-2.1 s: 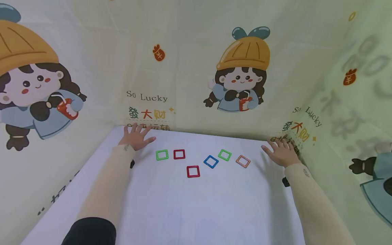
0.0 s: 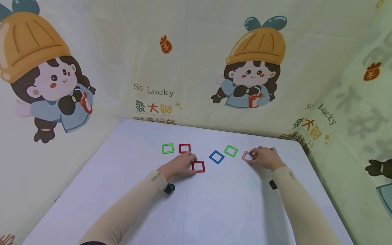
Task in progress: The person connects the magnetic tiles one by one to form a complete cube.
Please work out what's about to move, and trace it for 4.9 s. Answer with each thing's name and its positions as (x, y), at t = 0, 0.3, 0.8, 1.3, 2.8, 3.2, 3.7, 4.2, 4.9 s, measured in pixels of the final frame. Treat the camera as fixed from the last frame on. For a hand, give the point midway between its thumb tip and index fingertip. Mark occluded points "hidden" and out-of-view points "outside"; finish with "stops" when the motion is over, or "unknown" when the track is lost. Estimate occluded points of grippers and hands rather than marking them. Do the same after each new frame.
red square magnetic tile: (198, 167) (199, 168) (201, 176) (206, 183) (209, 190) stops
orange and blue square magnetic tile: (248, 157) (248, 156) (249, 155) (252, 158) (218, 188) stops
left hand: (196, 170) (196, 172) (198, 179) (202, 186) (204, 193) (205, 193) (205, 193) (208, 189) (213, 159)
right hand: (250, 160) (249, 157) (250, 158) (253, 159) (217, 191) stops

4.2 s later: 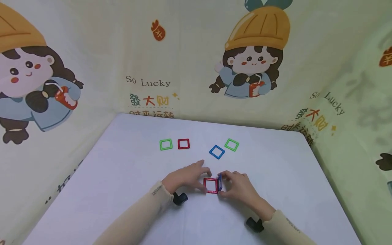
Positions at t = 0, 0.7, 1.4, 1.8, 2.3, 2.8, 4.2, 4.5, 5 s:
blue and orange square magnetic tile: (217, 152) (215, 152) (207, 151) (207, 155) (209, 163) (212, 171) stops
left hand: (210, 184) (213, 153) (206, 153) (206, 154) (207, 163) (211, 171) (210, 172) (210, 171) (197, 160)
right hand: (219, 186) (219, 187) (219, 188) (219, 188) (219, 187) (220, 187) (216, 175) (217, 175) (220, 175)

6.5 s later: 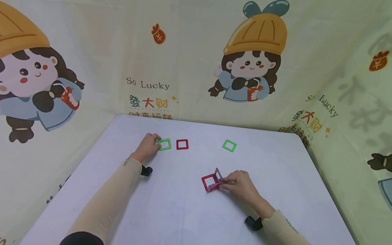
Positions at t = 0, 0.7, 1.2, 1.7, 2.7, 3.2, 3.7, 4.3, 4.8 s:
green square magnetic tile: (164, 144) (170, 147) (184, 153) (191, 158) (202, 168) (205, 170) (209, 173) stops
left hand: (159, 143) (165, 145) (178, 153) (186, 159) (198, 170) (200, 173) (204, 176) stops
right hand: (221, 187) (221, 187) (222, 188) (221, 190) (221, 190) (221, 190) (221, 190) (224, 185) (215, 173)

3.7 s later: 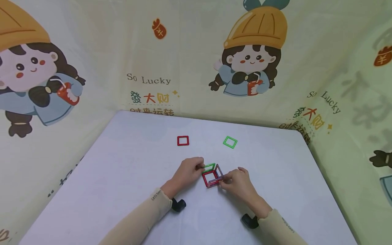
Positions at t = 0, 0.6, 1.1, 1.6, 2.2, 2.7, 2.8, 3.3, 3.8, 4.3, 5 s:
orange and blue square magnetic tile: (214, 183) (214, 183) (213, 183) (214, 184) (214, 182) (210, 183) (209, 183) (206, 181) (207, 181) (206, 181) (203, 180)
blue and orange square magnetic tile: (219, 172) (219, 172) (218, 173) (222, 176) (223, 179) (221, 183) (220, 183) (218, 184) (218, 184) (217, 183) (214, 184)
green square magnetic tile: (209, 168) (209, 168) (209, 169) (213, 169) (220, 169) (220, 171) (220, 172) (219, 172) (219, 172) (219, 171) (216, 172)
red square magnetic tile: (183, 141) (183, 141) (183, 141) (183, 141) (183, 142) (183, 142) (183, 143) (184, 143) (187, 145) (192, 148) (196, 156)
left hand: (204, 171) (205, 171) (205, 171) (205, 170) (180, 140) (178, 141) (178, 141) (178, 143) (181, 144) (187, 148) (191, 156)
right hand: (221, 185) (224, 180) (215, 169) (221, 171) (227, 175) (225, 180) (225, 181) (223, 182) (224, 182) (222, 183) (220, 182)

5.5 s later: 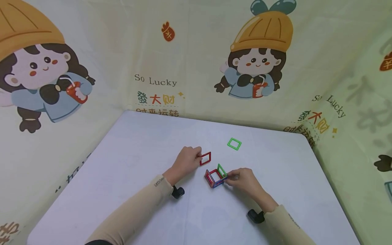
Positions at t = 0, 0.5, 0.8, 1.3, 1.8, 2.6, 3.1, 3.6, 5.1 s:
orange and blue square magnetic tile: (209, 179) (214, 184) (214, 184) (213, 182) (212, 182) (212, 182) (215, 183) stops
red square magnetic tile: (205, 159) (212, 167) (213, 168) (214, 169) (214, 169) (213, 170) (213, 174) stops
green square magnetic tile: (235, 144) (235, 144) (235, 144) (235, 144) (235, 144) (235, 144) (235, 146) (235, 145) (232, 155)
left hand: (200, 159) (205, 167) (206, 169) (208, 171) (210, 173) (213, 176) (212, 179) stops
right hand: (226, 182) (231, 186) (231, 186) (229, 184) (228, 183) (230, 176) (242, 150) (238, 147) (234, 157)

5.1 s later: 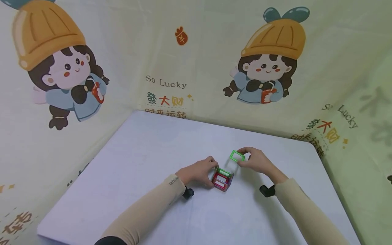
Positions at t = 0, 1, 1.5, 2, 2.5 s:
green square magnetic tile: (237, 157) (227, 170) (225, 173) stops
right hand: (238, 159) (228, 174) (225, 177) stops

